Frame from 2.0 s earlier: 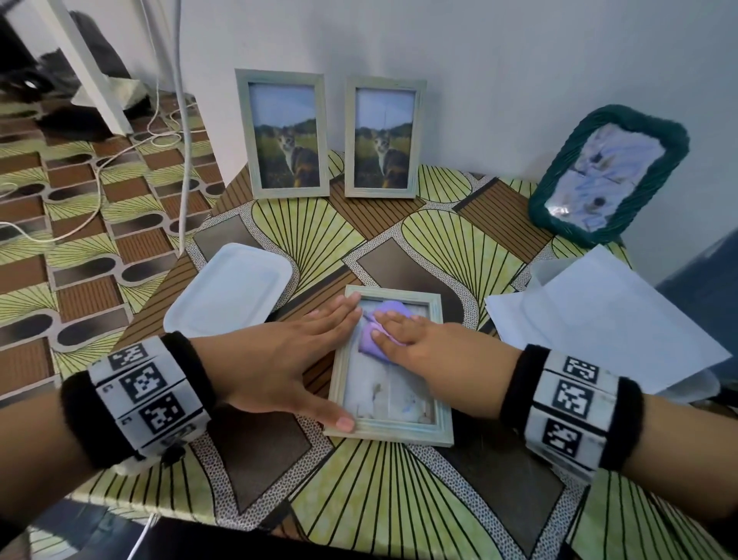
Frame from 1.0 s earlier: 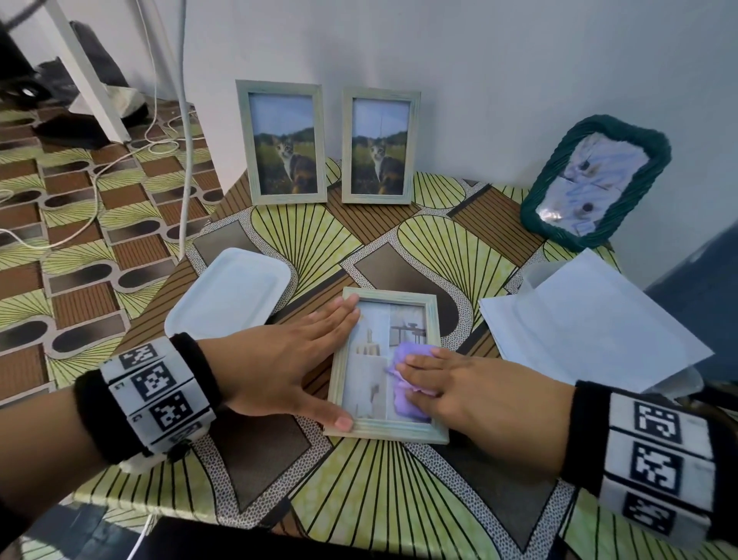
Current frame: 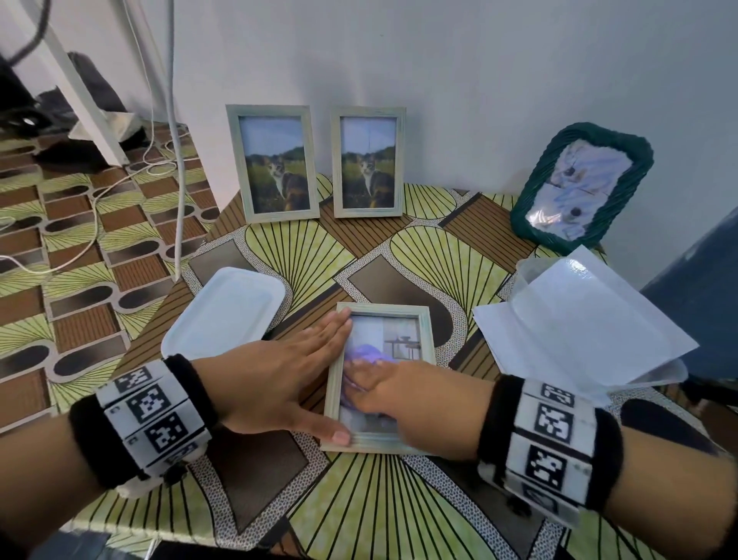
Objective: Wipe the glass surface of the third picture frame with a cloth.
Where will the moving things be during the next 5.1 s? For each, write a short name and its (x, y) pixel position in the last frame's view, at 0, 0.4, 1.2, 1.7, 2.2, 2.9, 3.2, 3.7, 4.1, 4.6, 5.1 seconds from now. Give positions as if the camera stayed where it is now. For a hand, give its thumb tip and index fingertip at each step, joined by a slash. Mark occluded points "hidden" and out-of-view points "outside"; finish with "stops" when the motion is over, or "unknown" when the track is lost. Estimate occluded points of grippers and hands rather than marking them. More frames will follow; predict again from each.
purple cloth: (363, 365) (402, 395) (363, 345) (397, 392) (366, 338) (405, 383) (415, 390) (402, 361) (248, 278) (229, 324) (224, 331)
left hand: (345, 438)/(353, 318) (346, 440)/(351, 318) (348, 440)/(353, 318) (348, 439)/(351, 318) (350, 440)/(353, 318) (379, 390)/(377, 302) (441, 446)/(428, 357) (397, 364)/(411, 352) (215, 290)/(260, 257) (224, 356)/(250, 314) (342, 391)/(354, 351)
right hand: (379, 402)/(329, 381) (423, 411)/(387, 409) (373, 376)/(366, 382) (421, 417)/(379, 397) (367, 358)/(353, 336) (458, 372)/(441, 340) (468, 395)/(435, 356) (434, 375)/(412, 336) (418, 371)/(418, 347) (418, 384)/(411, 357) (422, 367)/(424, 362)

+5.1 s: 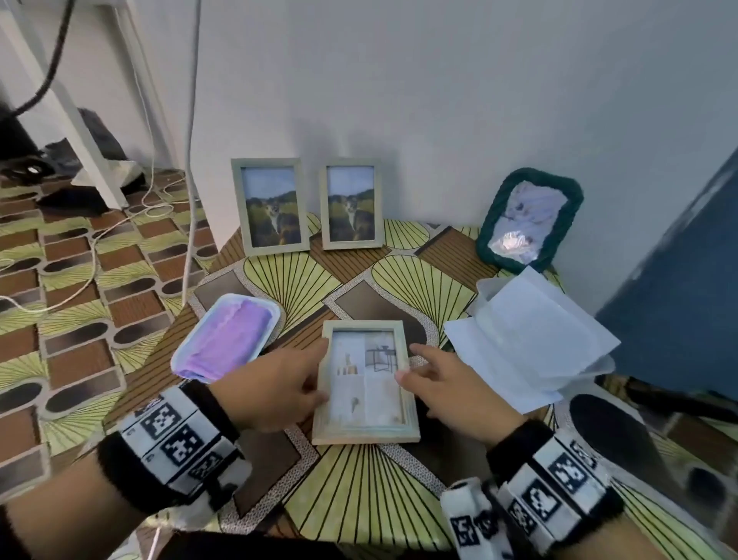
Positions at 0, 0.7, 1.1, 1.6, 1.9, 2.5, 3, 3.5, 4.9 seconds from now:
pale wooden frame with furniture picture: (364, 380) (369, 375) (371, 375) (364, 360) (359, 351) (379, 346) (389, 319) (434, 203) (434, 207)
left hand: (330, 392)/(340, 358) (328, 404)/(349, 354) (331, 404)/(348, 350) (316, 388)/(330, 320) (312, 368)/(326, 304) (333, 365)/(343, 293) (342, 336)/(353, 259) (388, 219)/(394, 153) (410, 211)/(404, 172)
right hand: (396, 367)/(396, 360) (402, 373)/(405, 365) (407, 378)/(394, 363) (406, 363)/(393, 339) (400, 359)/(402, 326) (418, 359)/(419, 323) (430, 338)/(432, 300) (469, 221)/(471, 184) (436, 204)/(452, 185)

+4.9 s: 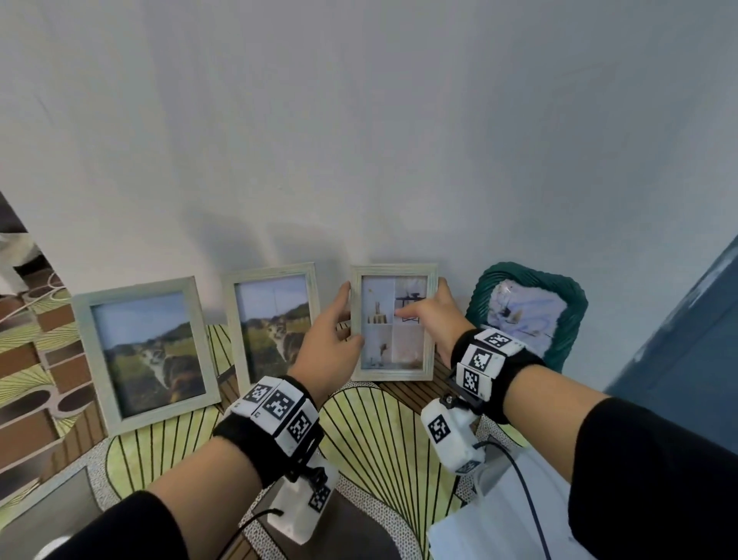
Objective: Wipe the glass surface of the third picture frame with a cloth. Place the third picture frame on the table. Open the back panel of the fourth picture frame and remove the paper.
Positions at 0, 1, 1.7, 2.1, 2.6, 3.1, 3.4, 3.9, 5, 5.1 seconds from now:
green woven picture frame: (527, 316) (521, 332) (515, 327) (531, 267) (406, 487) outside outside outside outside outside
rounded paper with scribbled picture and white back: (525, 316) (515, 332) (506, 326) (519, 265) (399, 446) outside outside outside hidden hidden
left hand: (361, 333)/(347, 278) (521, 338)/(508, 294) (476, 356)/(484, 304) (481, 305)/(477, 225) outside/(280, 504) outside outside outside outside outside
right hand: (395, 315)/(414, 282) (609, 356)/(611, 334) (574, 366)/(555, 356) (600, 305)/(593, 279) (531, 521)/(517, 477) outside outside outside outside outside

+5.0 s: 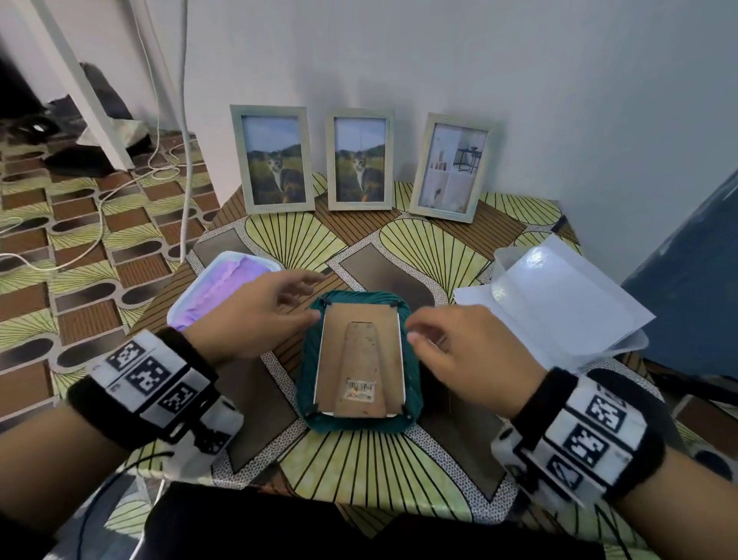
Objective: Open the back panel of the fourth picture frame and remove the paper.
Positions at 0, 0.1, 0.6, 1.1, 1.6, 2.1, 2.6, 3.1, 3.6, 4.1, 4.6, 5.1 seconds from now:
brown cardboard back panel: (360, 360) (360, 360) (360, 360) (360, 360) (360, 360) (360, 360) (360, 360) (360, 360) (360, 360) (360, 360) (377, 357) (386, 356)
left hand: (320, 312)/(326, 273) (325, 293)/(328, 263) (332, 301)/(339, 289) (334, 300)/(338, 290) (333, 291)/(340, 290) (339, 283)/(336, 278) (309, 419)/(339, 395) (308, 423)/(324, 412) (314, 419)/(308, 413) (382, 334)/(384, 312) (400, 342)/(382, 318) (400, 324)/(392, 328)
right hand: (409, 333)/(406, 334) (410, 311)/(403, 306) (395, 296)/(390, 296) (391, 295)/(392, 296) (394, 292)/(397, 296) (399, 292)/(392, 294) (425, 418)/(392, 407) (418, 416)/(399, 413) (417, 414)/(411, 410) (430, 355)/(421, 342) (418, 377)/(413, 318) (428, 381)/(404, 327)

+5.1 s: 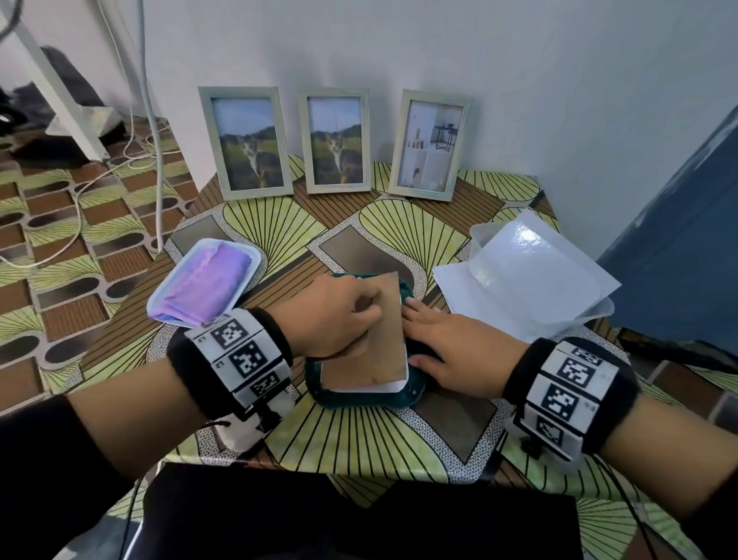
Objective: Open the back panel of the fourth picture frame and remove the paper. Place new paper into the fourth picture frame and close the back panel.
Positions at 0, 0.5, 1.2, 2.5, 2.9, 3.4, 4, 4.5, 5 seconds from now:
brown cardboard back panel: (364, 334) (325, 284) (264, 341) (285, 350) stops
rounded paper with scribbled picture and white back: hidden (385, 335) (385, 335) (368, 334) (369, 334) (373, 330) (373, 333) (374, 331) (438, 278)
left hand: (377, 302)/(371, 307) (323, 245)/(348, 233) (300, 315)/(281, 322) (348, 324)/(355, 282) (351, 321)/(355, 272) (349, 323)/(351, 275) (349, 320)/(354, 271) (348, 319)/(357, 269) (397, 250)/(407, 213)
right hand: (406, 355)/(382, 305) (437, 343)/(405, 299) (425, 328)/(412, 319) (383, 324)/(390, 284) (384, 321)/(391, 286) (388, 324)/(393, 279) (491, 265)/(494, 237) (505, 302)/(498, 279) (536, 281)/(523, 262)

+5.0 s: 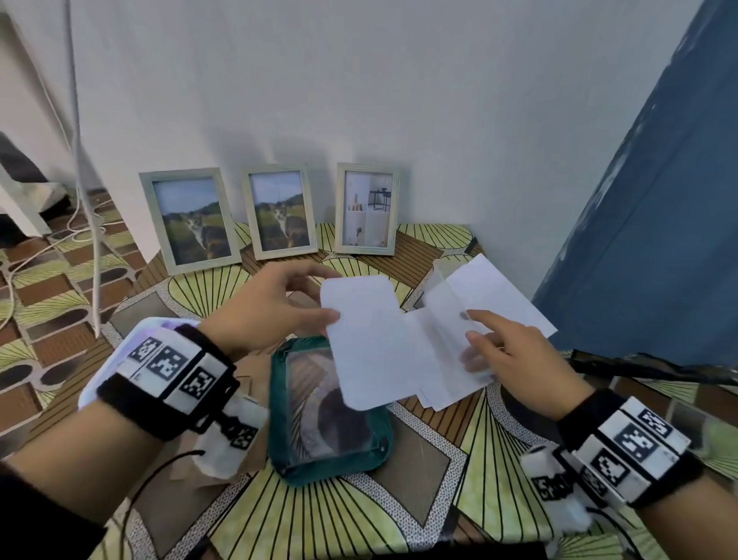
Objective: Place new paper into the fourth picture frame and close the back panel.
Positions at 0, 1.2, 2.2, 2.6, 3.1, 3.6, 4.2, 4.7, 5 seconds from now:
rounded white paper sheet: hidden (466, 318) (498, 249) (445, 284) (320, 331) (349, 372) (327, 398) stops
left hand: (336, 315)/(342, 280) (436, 313)/(409, 268) (419, 309)/(408, 261) (321, 349)/(326, 301) (287, 422)/(290, 351) (290, 422)/(290, 349) (290, 421)/(290, 349) (294, 413)/(290, 353) (293, 425)/(290, 349)
right hand: (468, 330)/(456, 312) (485, 309)/(492, 285) (534, 227)/(537, 236) (476, 258)/(477, 265) (331, 351)/(334, 348) (367, 340)/(359, 324) (323, 396)/(346, 368) (318, 403)/(339, 364) (325, 397)/(335, 357)

